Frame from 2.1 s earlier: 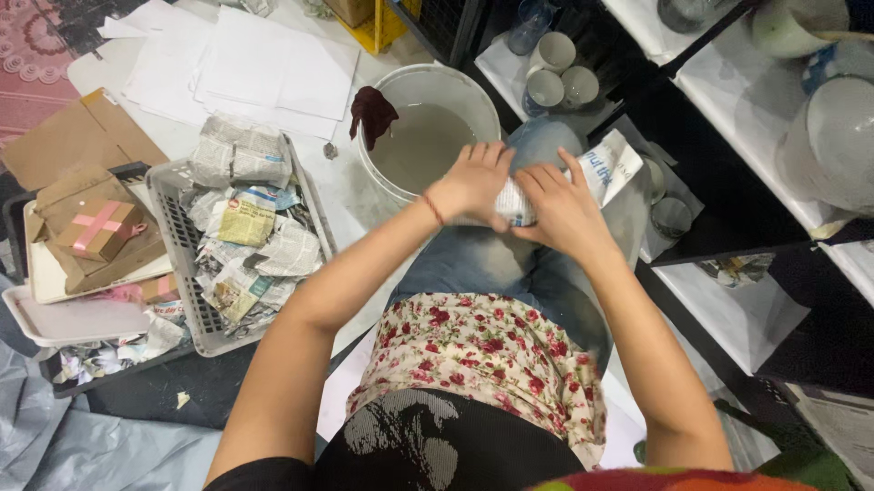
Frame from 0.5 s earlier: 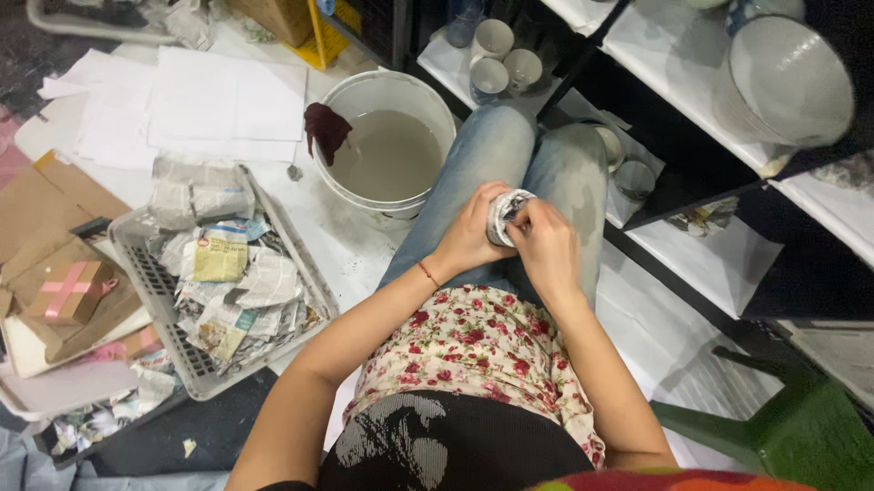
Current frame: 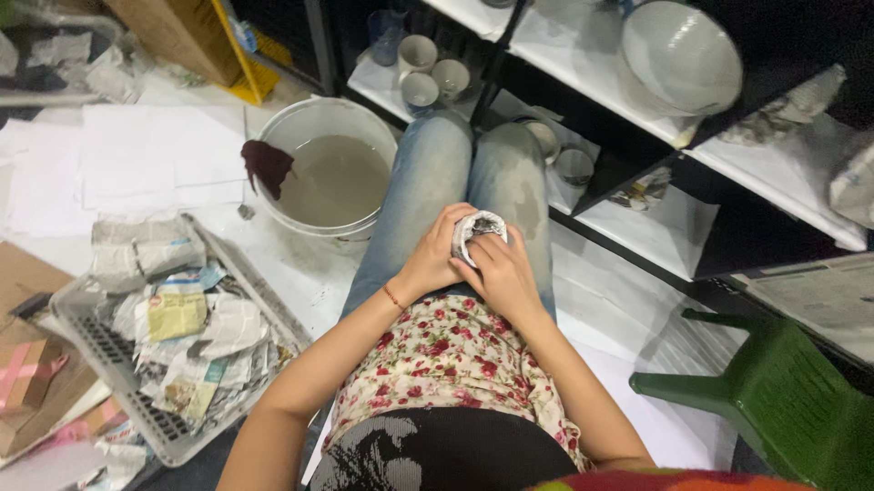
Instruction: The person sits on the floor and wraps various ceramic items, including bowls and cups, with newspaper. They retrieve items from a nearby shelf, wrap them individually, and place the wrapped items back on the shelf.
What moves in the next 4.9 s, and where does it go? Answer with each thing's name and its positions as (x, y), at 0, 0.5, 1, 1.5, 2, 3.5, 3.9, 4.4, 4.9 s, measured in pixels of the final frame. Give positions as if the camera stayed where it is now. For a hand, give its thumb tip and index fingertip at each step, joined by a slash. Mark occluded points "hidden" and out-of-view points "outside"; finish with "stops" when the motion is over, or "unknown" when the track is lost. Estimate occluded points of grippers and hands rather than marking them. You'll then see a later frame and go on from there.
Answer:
cup wrapped in newspaper: (479, 237) (623, 255) (749, 224) (841, 154) (841, 137) (821, 100) hidden hidden hidden
small printed newspaper sheet: (234, 326) (234, 326) (234, 326) (234, 326) (234, 326) (234, 326) (234, 326) (212, 331) (216, 333)
left hand: (481, 262)/(471, 211) (605, 291)/(593, 220) (746, 266)/(719, 197) (838, 194)/(809, 121) (835, 197)/(787, 140) (597, 259)/(612, 232) (341, 254)/(349, 219) (234, 341)/(178, 347) (190, 347)/(185, 347)
right hand: (454, 263)/(468, 249) (587, 277)/(617, 272) (707, 270)/(773, 254) (765, 204)/(838, 196) (790, 185)/(853, 170) (589, 262)/(613, 235) (342, 256)/(345, 216) (279, 361)/(276, 348) (261, 345)/(254, 332)

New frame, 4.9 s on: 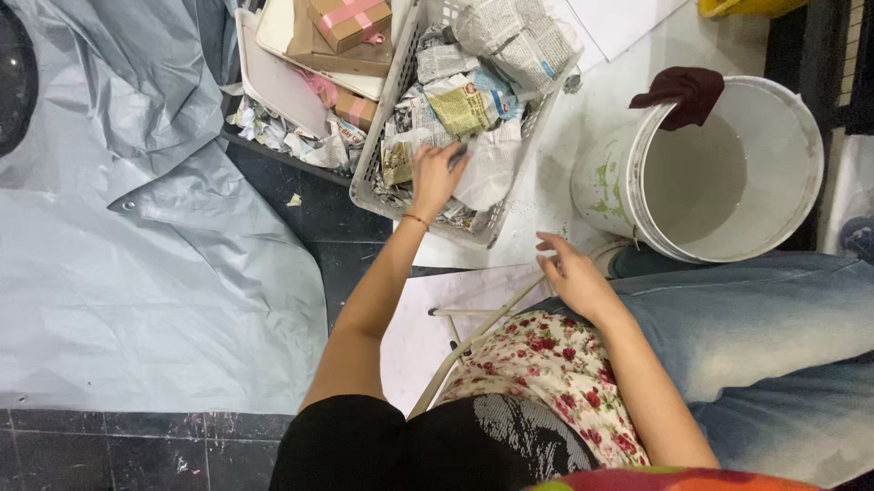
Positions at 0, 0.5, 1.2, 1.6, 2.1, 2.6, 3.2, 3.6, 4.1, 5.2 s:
small printed newspaper sheet: (486, 166) (561, 211) (764, 376) (781, 421) (784, 454) (804, 469) (860, 484) (846, 467) (865, 435) outside
white ceramic lid with blue pattern: (863, 440) (863, 440) (863, 440) (863, 440) hidden hidden outside outside (871, 486) outside
left hand: (466, 156)/(461, 148) (535, 257)/(558, 250) (755, 378)/(800, 348) (808, 444)/(864, 429) (871, 483)/(868, 474) outside (826, 488)/outside outside/(859, 488) (795, 468)/outside (794, 466)/(870, 477)
right hand: (540, 261)/(539, 236) (571, 248)/(579, 222) (781, 408)/(821, 391) (844, 481)/(866, 488) (870, 466)/(861, 461) (856, 446)/(852, 452) outside outside outside outside

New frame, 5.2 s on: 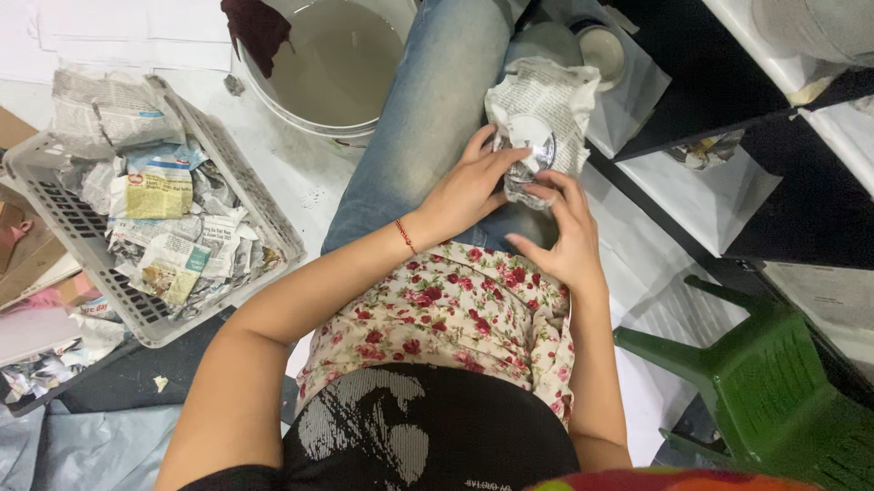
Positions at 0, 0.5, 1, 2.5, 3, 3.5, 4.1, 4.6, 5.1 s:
small printed newspaper sheet: (542, 120) (543, 109) (523, 121) (545, 162) (533, 163) (528, 163) (580, 226) (844, 266) outside
white ceramic lid with blue pattern: (529, 145) (531, 137) (520, 139) (542, 165) (533, 165) (529, 164) (581, 226) (849, 267) outside
left hand: (506, 194)/(525, 153) (505, 148)/(513, 116) (505, 142)/(512, 118) (512, 189)/(532, 158) (514, 193)/(528, 167) (503, 169)/(497, 154) (572, 218)/(566, 204) (826, 270)/(821, 239) outside
right hand: (522, 230)/(534, 195) (523, 146)/(563, 132) (554, 139)/(560, 143) (554, 189)/(578, 160) (534, 204)/(552, 164) (544, 199)/(543, 174) (592, 254)/(601, 253) (864, 282)/outside outside

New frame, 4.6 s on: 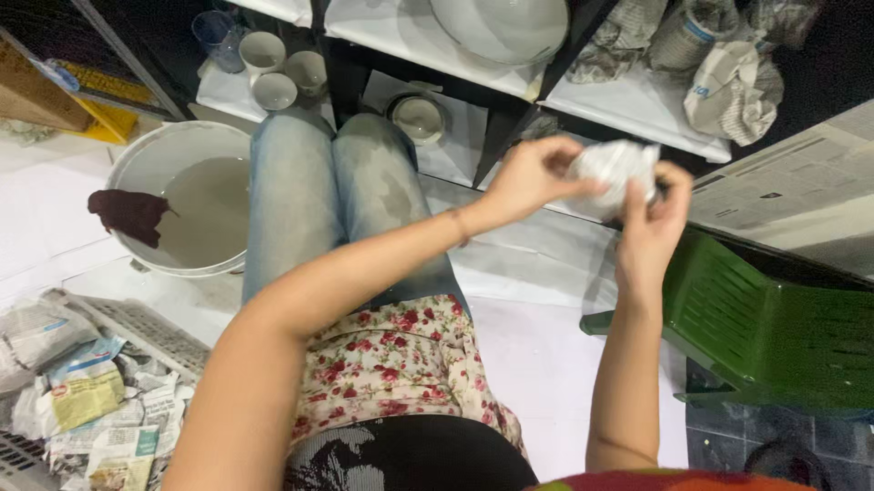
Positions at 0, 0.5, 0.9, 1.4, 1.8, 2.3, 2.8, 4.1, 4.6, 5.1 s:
small printed newspaper sheet: (613, 177) (667, 28) (659, 22) (649, 14) (641, 8) outside hidden hidden hidden hidden
white ceramic lid with blue pattern: (613, 177) (667, 28) (659, 22) (649, 14) (641, 8) outside hidden hidden hidden hidden
newspaper sheet with blue panels: hidden hidden hidden hidden hidden hidden hidden (92, 441) (90, 433) outside
left hand: (598, 187)/(589, 165) outside/(647, 11) (622, 14)/(624, 5) (626, 101)/(615, 28) (607, 119)/(604, 65) (615, 138)/(617, 70) (569, 192)/(591, 152) (107, 467)/(101, 471) (77, 448)/(47, 454) outside
right hand: (632, 183)/(653, 167) (694, 9)/outside (643, 4)/(652, 4) (624, 9)/outside (631, 1)/outside outside (585, 182)/(597, 143) (204, 375)/(202, 366) (205, 374)/(204, 364) (190, 380)/(190, 368)

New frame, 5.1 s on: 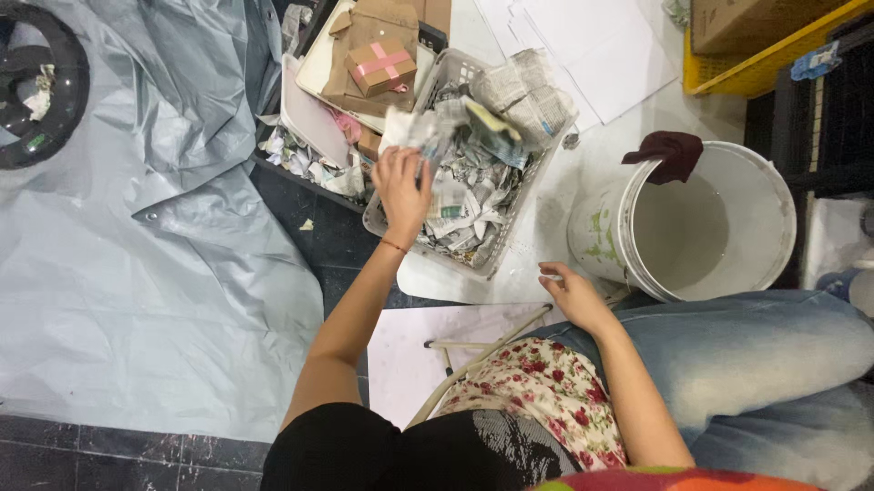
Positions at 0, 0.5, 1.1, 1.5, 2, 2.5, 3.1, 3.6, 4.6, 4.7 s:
newspaper sheet with blue panels: (423, 136) (570, 223) (573, 276) (640, 309) (774, 410) (771, 390) (770, 392) (806, 410) (825, 420) (816, 406)
small blue and white ceramic cup: (849, 288) (849, 288) (849, 288) (849, 288) (849, 288) (849, 288) (849, 288) (817, 274) outside (857, 395)
left hand: (427, 166)/(420, 159) (546, 290)/(563, 283) (568, 345)/(589, 342) (590, 371)/(603, 379) (661, 341)/(657, 315) (704, 352)/(717, 303) (828, 332)/(849, 306) (784, 282)/(813, 281) (853, 378)/outside (833, 426)/(867, 412)
right hand: (542, 280)/(542, 267) (602, 259)/(604, 237) (616, 297)/(609, 283) (677, 347)/(675, 330) outside (753, 483)/(762, 462) (791, 479)/(805, 459) (813, 463)/(861, 455) (816, 474)/outside (807, 474)/outside

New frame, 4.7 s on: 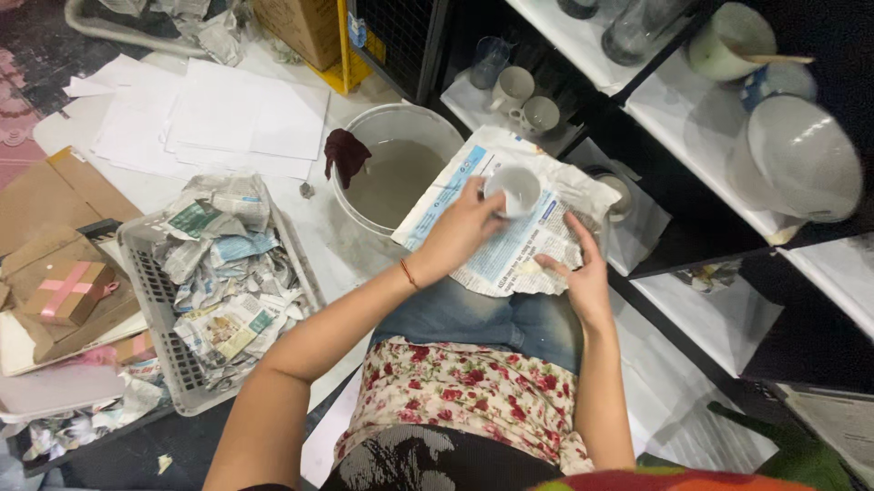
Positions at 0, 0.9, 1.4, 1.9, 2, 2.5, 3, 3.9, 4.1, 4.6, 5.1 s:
newspaper sheet with blue panels: (508, 218) (480, 211) (483, 213) (500, 210) (501, 208) (519, 208) (515, 211) (522, 196) (518, 191) (515, 200) (502, 215)
small blue and white ceramic cup: (512, 192) (515, 221) (512, 218) (498, 231) (499, 229) (509, 236) (506, 237) (513, 227) (512, 221) (510, 216) (501, 218)
left hand: (503, 226)/(503, 203) (500, 249)/(506, 230) (432, 217)/(439, 221) (499, 245)/(495, 232) (485, 247)/(481, 238) (506, 272)/(498, 241) (508, 240)/(499, 235) (507, 260)/(498, 240) (505, 249)/(495, 241) (505, 238)/(500, 232) (495, 232)/(494, 213)
right hand: (536, 261)/(565, 216) (504, 247)/(511, 228) (509, 249)/(509, 235) (506, 258)/(504, 237) (528, 255)/(520, 238) (514, 263)/(519, 257) (519, 299)/(517, 261) (509, 244)/(525, 248) (515, 227)/(537, 216) (533, 188)/(525, 182) (513, 228)/(511, 224)

